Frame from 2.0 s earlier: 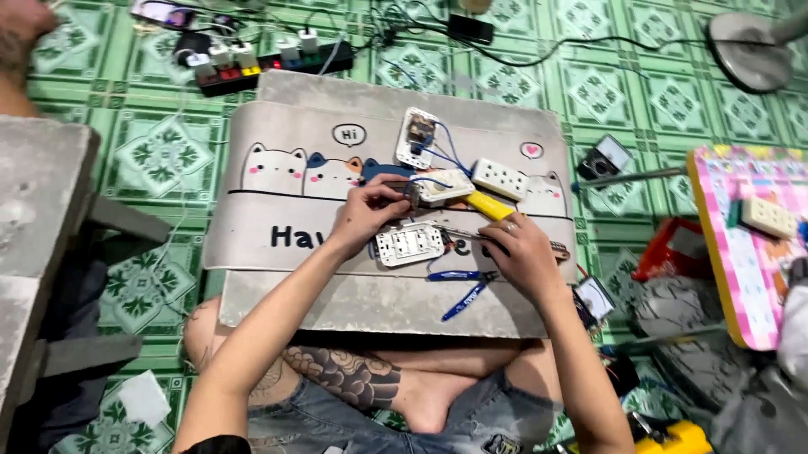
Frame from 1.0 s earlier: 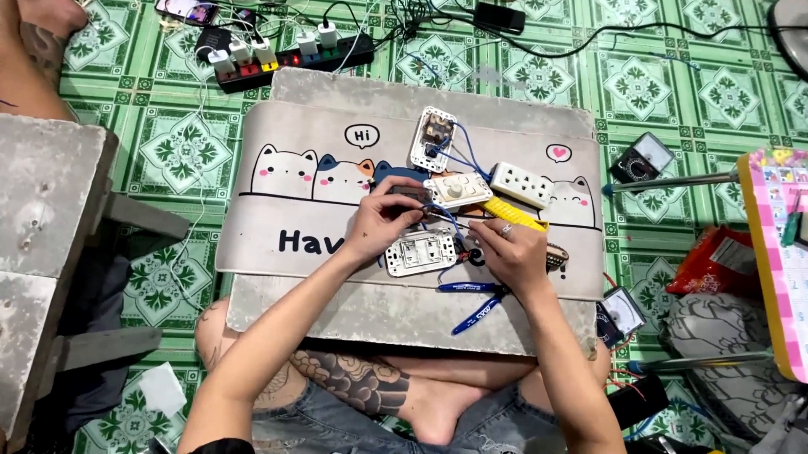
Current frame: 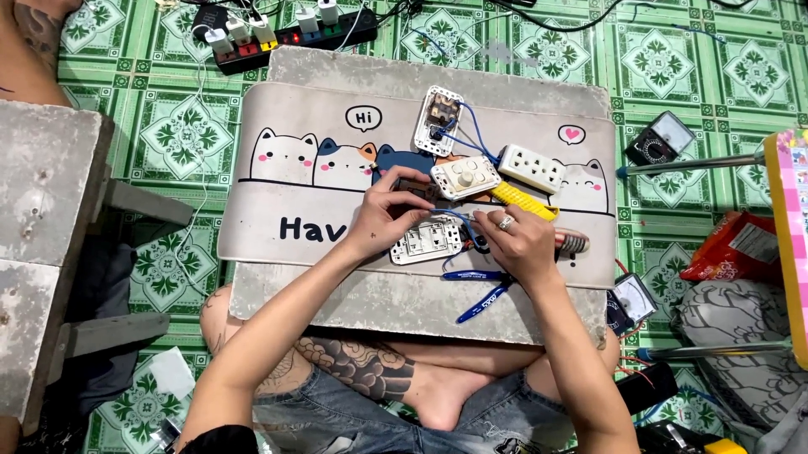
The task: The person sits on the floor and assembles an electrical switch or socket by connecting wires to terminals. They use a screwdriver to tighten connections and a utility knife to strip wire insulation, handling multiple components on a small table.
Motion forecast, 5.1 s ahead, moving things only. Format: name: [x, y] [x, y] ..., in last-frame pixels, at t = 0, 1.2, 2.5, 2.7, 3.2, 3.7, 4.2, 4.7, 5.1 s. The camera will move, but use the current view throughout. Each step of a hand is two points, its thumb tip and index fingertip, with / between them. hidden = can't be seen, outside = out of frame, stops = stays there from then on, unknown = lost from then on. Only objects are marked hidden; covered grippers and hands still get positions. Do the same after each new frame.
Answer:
right hand: [477, 218]/[483, 220] [469, 217]/[466, 210] [467, 217]/[466, 216] [467, 222]/[468, 214] [477, 225]/[472, 216] stops

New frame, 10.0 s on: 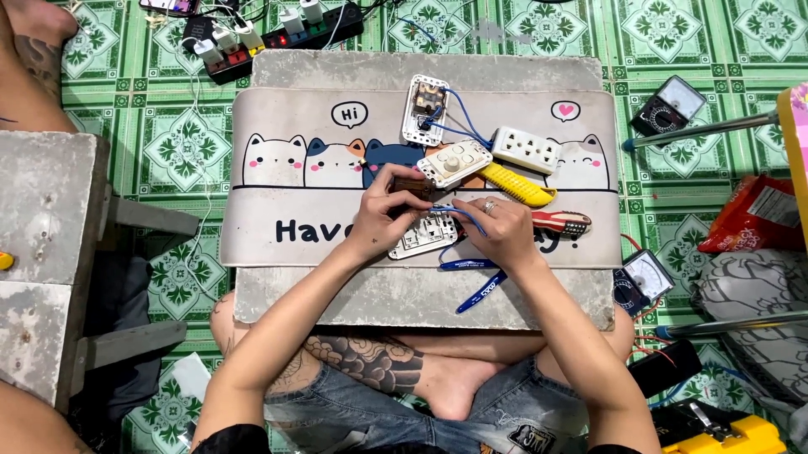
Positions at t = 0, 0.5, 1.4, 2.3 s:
screwdriver with stars-and-stripes handle: [548, 221] [548, 226] [550, 229] [565, 225]
left hand: [427, 207]/[430, 204] [430, 209]/[434, 209] [433, 212]/[434, 213] [415, 191]/[406, 168]
right hand: [459, 207]/[454, 203] [460, 212]/[458, 211] [459, 214]/[459, 216] [476, 205]/[472, 198]

